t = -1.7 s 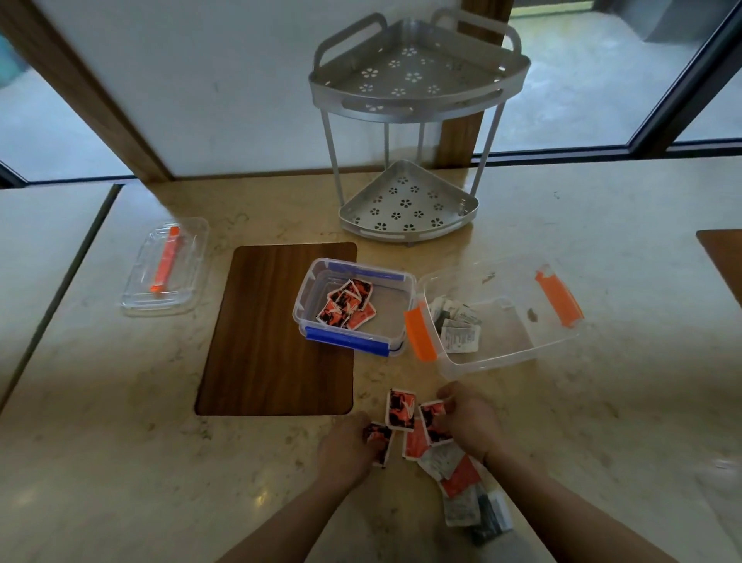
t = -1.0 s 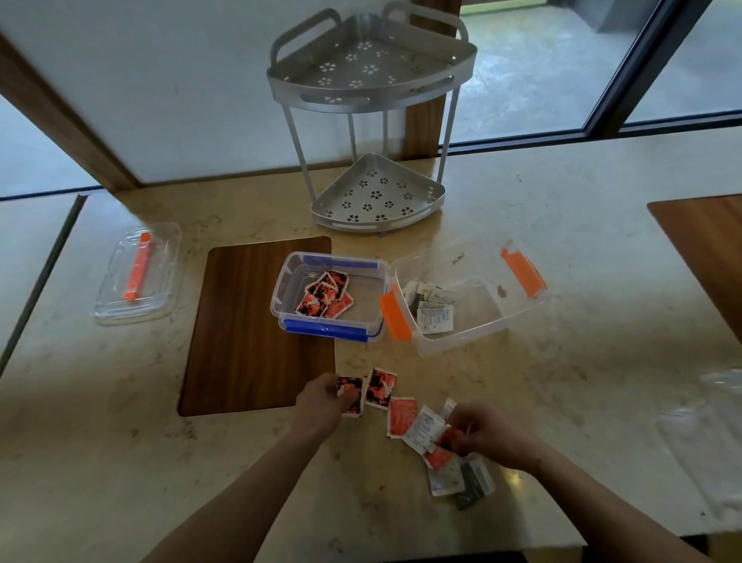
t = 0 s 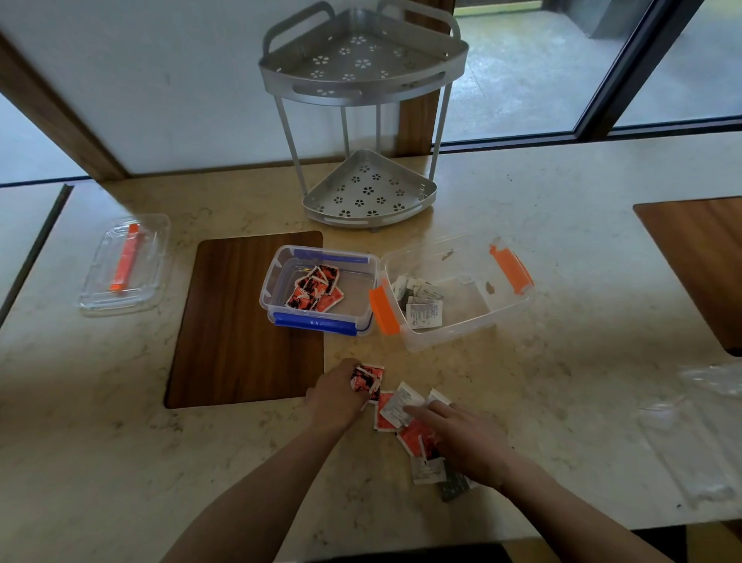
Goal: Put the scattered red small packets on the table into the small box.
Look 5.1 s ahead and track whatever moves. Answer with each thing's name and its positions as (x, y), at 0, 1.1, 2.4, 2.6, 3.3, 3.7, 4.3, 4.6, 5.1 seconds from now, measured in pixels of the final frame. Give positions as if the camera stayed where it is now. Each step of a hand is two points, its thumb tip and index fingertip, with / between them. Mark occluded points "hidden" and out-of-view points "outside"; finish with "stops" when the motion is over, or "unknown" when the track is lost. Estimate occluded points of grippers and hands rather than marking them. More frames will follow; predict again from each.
bunch of red packets: (366, 380) (355, 393) (388, 417) (378, 412) (317, 365) (319, 327) (329, 279) (330, 282) (331, 295)
bunch of red packets: (420, 439) (440, 410) (426, 394) (418, 391) (359, 357) (372, 330) (348, 281) (346, 297) (349, 301)
left hand: (371, 385)/(360, 362) (364, 391)/(359, 372) (391, 411)/(380, 399) (386, 406)/(374, 395) (325, 357)/(314, 347) (326, 316)/(316, 306) (332, 291)/(329, 282) (331, 298)/(329, 291) (332, 286)/(331, 275)
right hand: (424, 442)/(402, 401) (432, 412)/(432, 403) (426, 393)/(428, 394) (420, 393)/(417, 387) (355, 350)/(348, 346) (367, 322)/(365, 317) (346, 276)/(350, 273) (345, 282)/(345, 283) (344, 278)/(346, 276)

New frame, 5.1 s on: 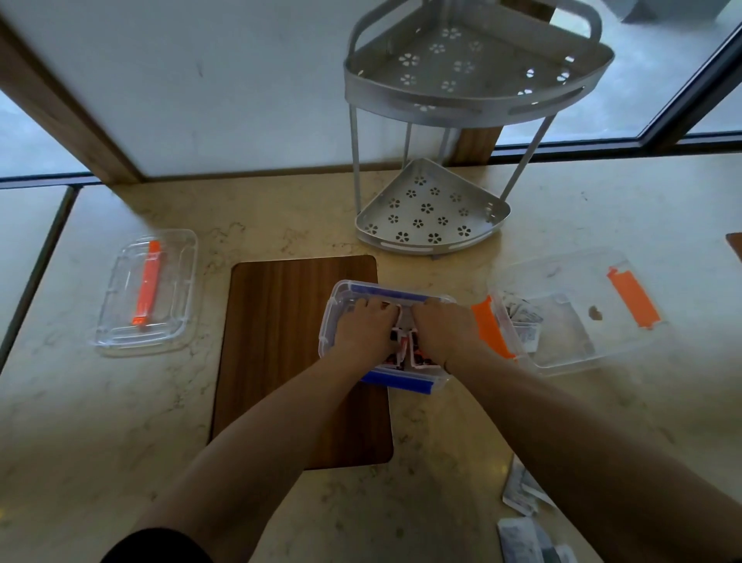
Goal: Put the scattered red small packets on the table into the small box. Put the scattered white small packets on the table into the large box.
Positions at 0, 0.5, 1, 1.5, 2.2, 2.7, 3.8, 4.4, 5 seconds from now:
bunch of white packets: (519, 541) (519, 541) (519, 541) (519, 541) (521, 545) (512, 504) (516, 479) (524, 491) (533, 545)
bunch of white and dark green packets: (559, 554) (559, 554) (559, 554) (559, 554) outside (563, 519) (548, 468) (570, 469) (603, 518)
left hand: (398, 330)/(396, 315) (445, 366)/(432, 336) (534, 465)/(512, 428) (527, 551)/(501, 515) (535, 557)/(513, 535) (528, 519)/(527, 509) (515, 485)/(515, 463) (532, 505)/(524, 476) (521, 548)/(543, 519)
right hand: (418, 326)/(418, 322) (453, 374)/(450, 344) (592, 461)/(576, 426) outside/(576, 532) outside/(570, 551) (589, 537)/(595, 529) (563, 463)/(550, 449) (591, 481)/(586, 461) (624, 539)/(615, 514)

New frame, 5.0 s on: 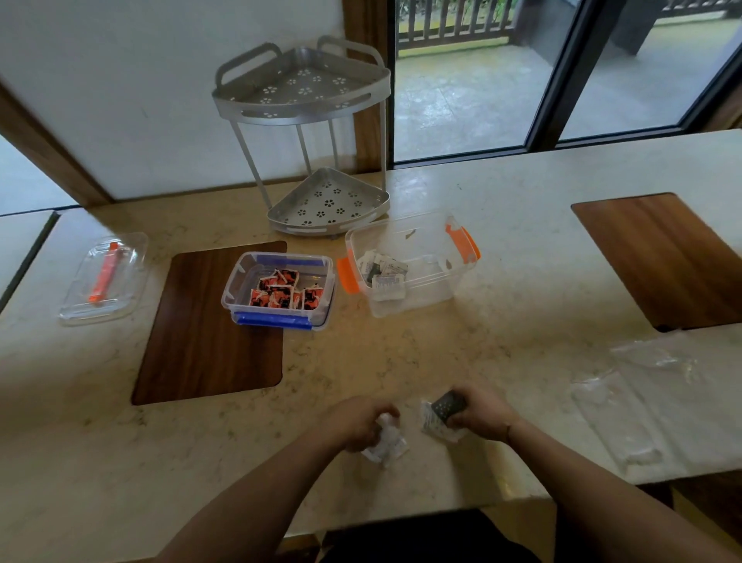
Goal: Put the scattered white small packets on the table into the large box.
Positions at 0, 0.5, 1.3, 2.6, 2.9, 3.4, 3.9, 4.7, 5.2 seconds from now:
bunch of white packets: (386, 438) (382, 443) (347, 401) (451, 359) (447, 343) (414, 261) (407, 275) (398, 295) (391, 292)
bunch of white and dark green packets: (444, 414) (445, 414) (414, 396) (488, 356) (480, 345) (459, 245) (432, 265) (422, 288) (419, 286)
left hand: (369, 435)/(394, 417) (373, 428)/(385, 418) (359, 387)/(353, 381) (460, 358)/(473, 345) (462, 347)/(471, 323) (415, 263)/(414, 245) (410, 270)/(409, 264) (398, 278)/(403, 275) (420, 243)/(419, 233)
right hand: (449, 420)/(447, 405) (449, 419)/(447, 404) (414, 400)/(413, 385) (498, 361)/(479, 341) (493, 348)/(481, 338) (465, 247)/(460, 242) (430, 249)/(427, 248) (430, 263)/(423, 263) (443, 234)/(444, 217)

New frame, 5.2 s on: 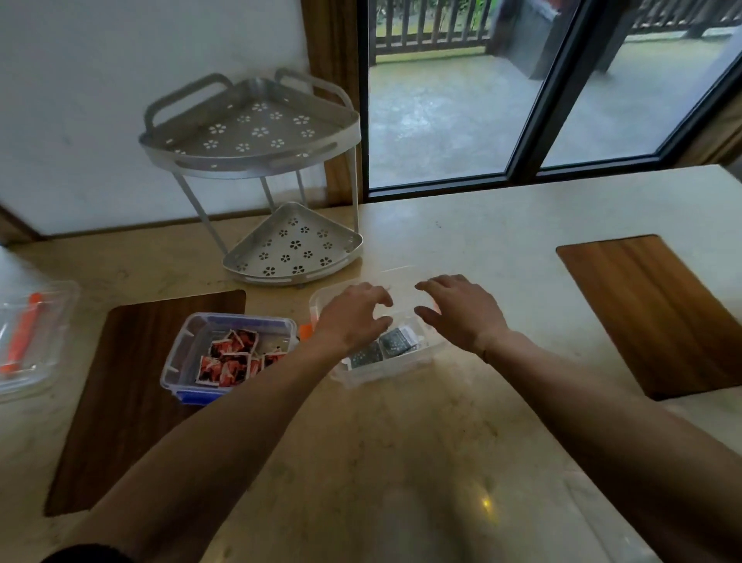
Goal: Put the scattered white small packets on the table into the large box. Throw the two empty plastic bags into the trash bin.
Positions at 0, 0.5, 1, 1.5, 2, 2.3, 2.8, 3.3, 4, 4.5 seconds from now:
small clear plastic bag: (621, 522) (621, 522) (621, 522) (621, 522) (621, 522) (621, 522) (625, 519) (643, 515) (613, 479) (715, 538)
large clear zip bag: (614, 522) (614, 522) (614, 522) (614, 522) (614, 522) (614, 522) outside outside outside outside
left hand: (396, 317)/(394, 302) (540, 372)/(534, 346) (639, 432)/(627, 403) (609, 451)/(591, 421) (609, 469)/(606, 435) (603, 464)/(608, 444) (602, 465)/(611, 446) (599, 452)/(600, 453) (584, 434)/(591, 432) (666, 472)/(687, 482)
right hand: (422, 307)/(422, 283) (626, 389)/(638, 357) outside (720, 466)/(725, 430) (705, 498)/(722, 459) (715, 512)/(719, 465) (724, 511)/(715, 467) (733, 509)/(730, 505) (741, 502)/(738, 491) outside

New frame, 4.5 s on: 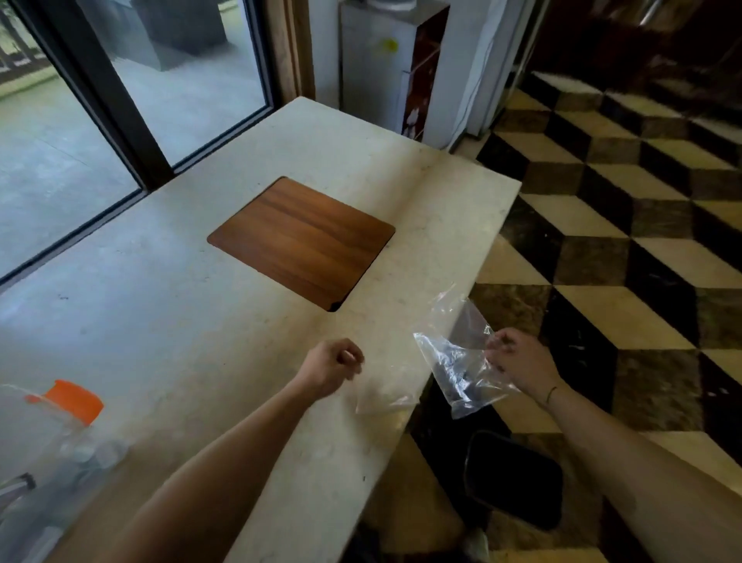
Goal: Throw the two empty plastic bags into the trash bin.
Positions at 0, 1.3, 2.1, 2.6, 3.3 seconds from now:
small clear plastic bag: (384, 389) (600, 468) (509, 476) (494, 479) (478, 487)
large clear zip bag: (464, 354) (697, 502) (554, 496) (521, 504) (501, 510)
left hand: (344, 368)/(358, 363) (573, 438)/(577, 439) (494, 471)/(497, 467) (483, 478)/(485, 469) (475, 477)/(468, 467)
right hand: (490, 355)/(490, 350) (723, 509)/(721, 507) (570, 504)/(567, 498) (535, 491)/(531, 485) (515, 496)/(515, 497)

